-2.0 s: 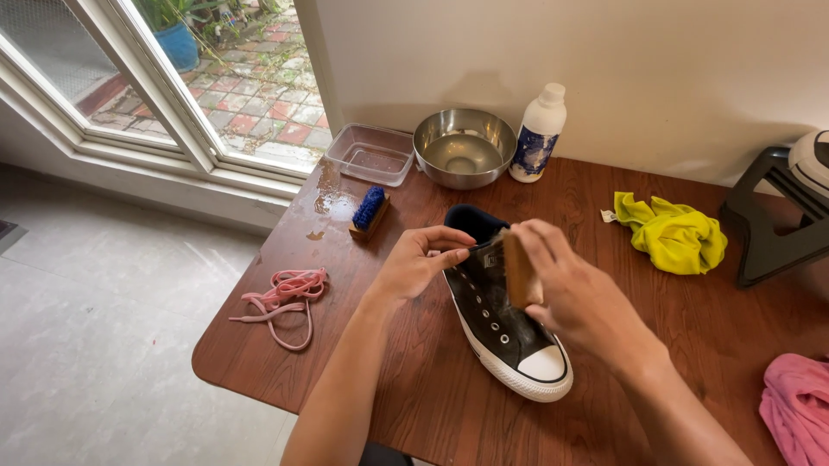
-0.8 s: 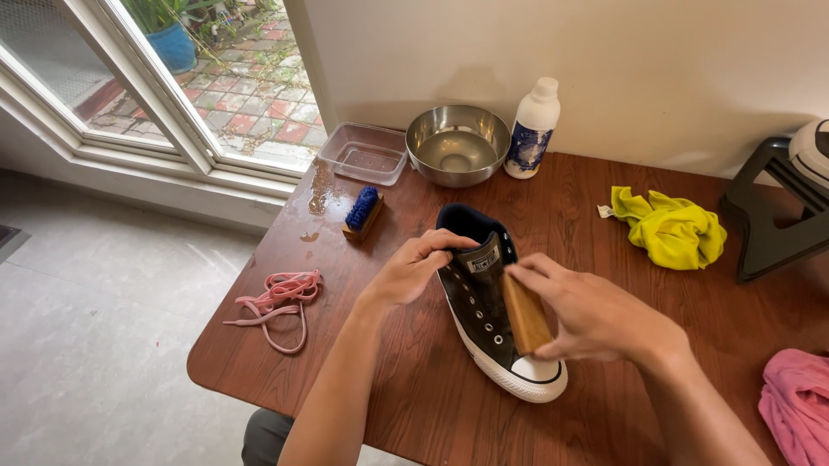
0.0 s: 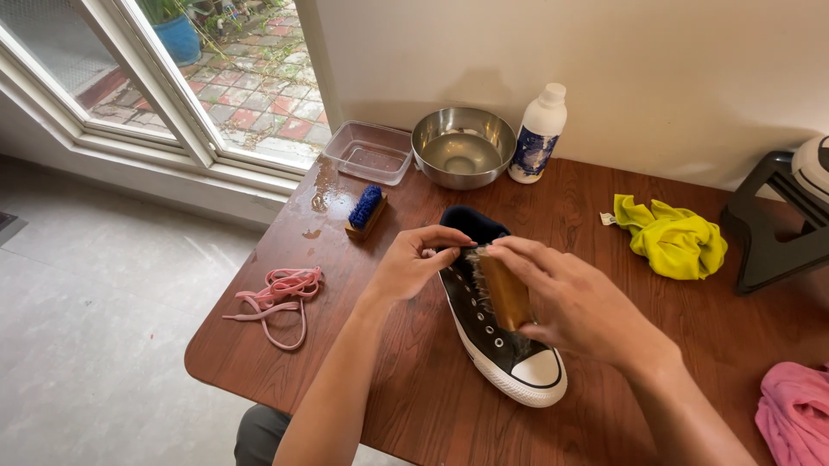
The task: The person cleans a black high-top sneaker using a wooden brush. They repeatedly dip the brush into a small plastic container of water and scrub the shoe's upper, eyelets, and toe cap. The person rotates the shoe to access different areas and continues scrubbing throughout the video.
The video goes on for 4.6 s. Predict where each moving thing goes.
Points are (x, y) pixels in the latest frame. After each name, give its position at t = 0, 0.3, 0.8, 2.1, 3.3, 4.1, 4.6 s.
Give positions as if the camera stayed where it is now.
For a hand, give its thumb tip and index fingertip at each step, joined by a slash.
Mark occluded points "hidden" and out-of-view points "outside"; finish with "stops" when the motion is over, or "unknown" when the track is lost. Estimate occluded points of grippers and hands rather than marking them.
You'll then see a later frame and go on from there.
wooden brush with pale bristles: (503, 290) (497, 282) (508, 290) (505, 273) (506, 278) (501, 274) (521, 280)
right hand: (526, 337)/(488, 250) (519, 321)/(474, 251) (536, 331)/(491, 253) (521, 315)/(498, 237) (528, 327)/(491, 245) (524, 322)/(489, 241) (531, 331)/(520, 238)

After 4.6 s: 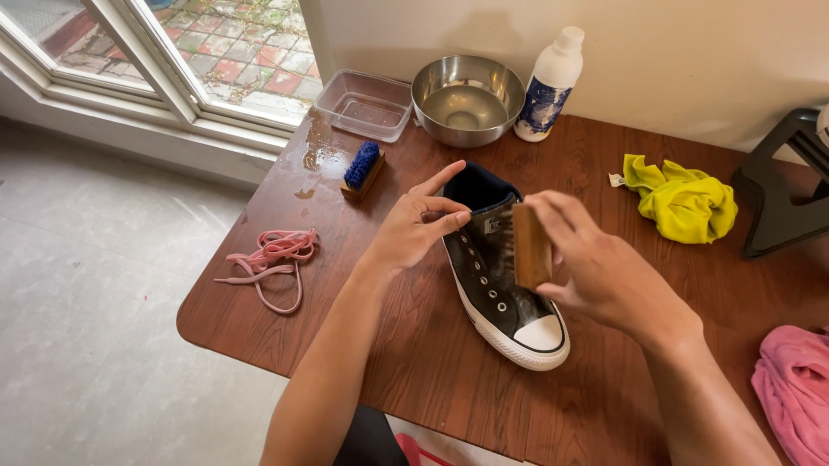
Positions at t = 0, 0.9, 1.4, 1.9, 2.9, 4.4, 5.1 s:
wooden brush with pale bristles: (528, 246) (523, 246) (527, 254) (530, 241) (528, 236) (537, 291) (535, 250)
right hand: (536, 298)/(529, 201) (535, 304)/(518, 203) (535, 304)/(524, 204) (537, 299)/(522, 197) (532, 288)/(522, 191) (561, 338)/(514, 246) (544, 306)/(526, 208)

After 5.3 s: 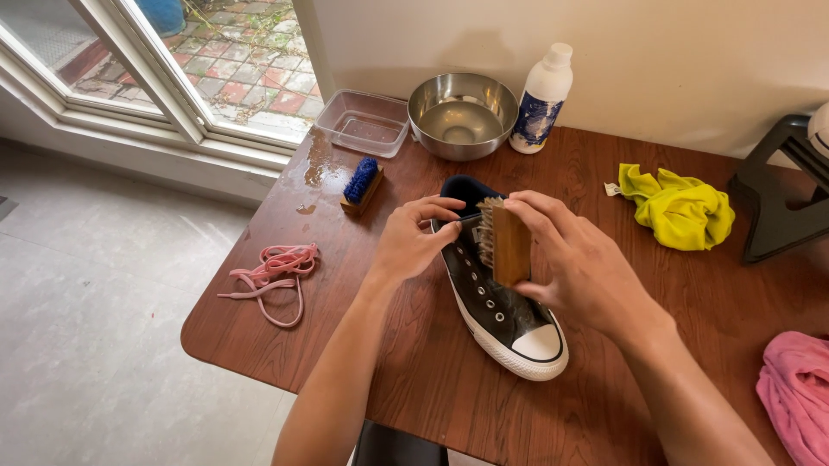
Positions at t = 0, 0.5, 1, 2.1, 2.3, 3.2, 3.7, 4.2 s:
wooden brush with pale bristles: (506, 243) (492, 243) (497, 255) (494, 265) (510, 250) (511, 267) (529, 307) (517, 289)
right hand: (517, 298)/(509, 204) (509, 292)/(490, 204) (519, 300)/(480, 221) (516, 307)/(480, 219) (521, 299)/(499, 206) (531, 316)/(507, 217) (556, 350)/(505, 260) (533, 338)/(493, 249)

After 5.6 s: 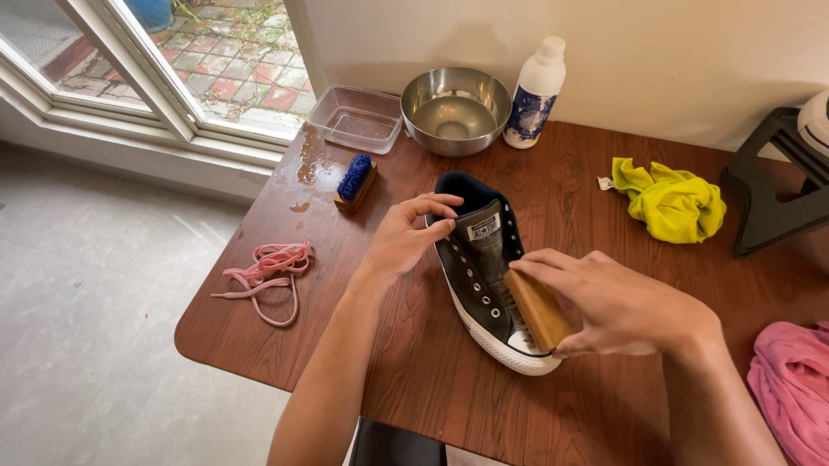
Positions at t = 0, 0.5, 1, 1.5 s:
wooden brush with pale bristles: (536, 309) (515, 261) (499, 253) (494, 263)
right hand: (554, 350)/(511, 265) (523, 311)/(504, 216) (523, 304)/(489, 210) (519, 301)/(472, 226)

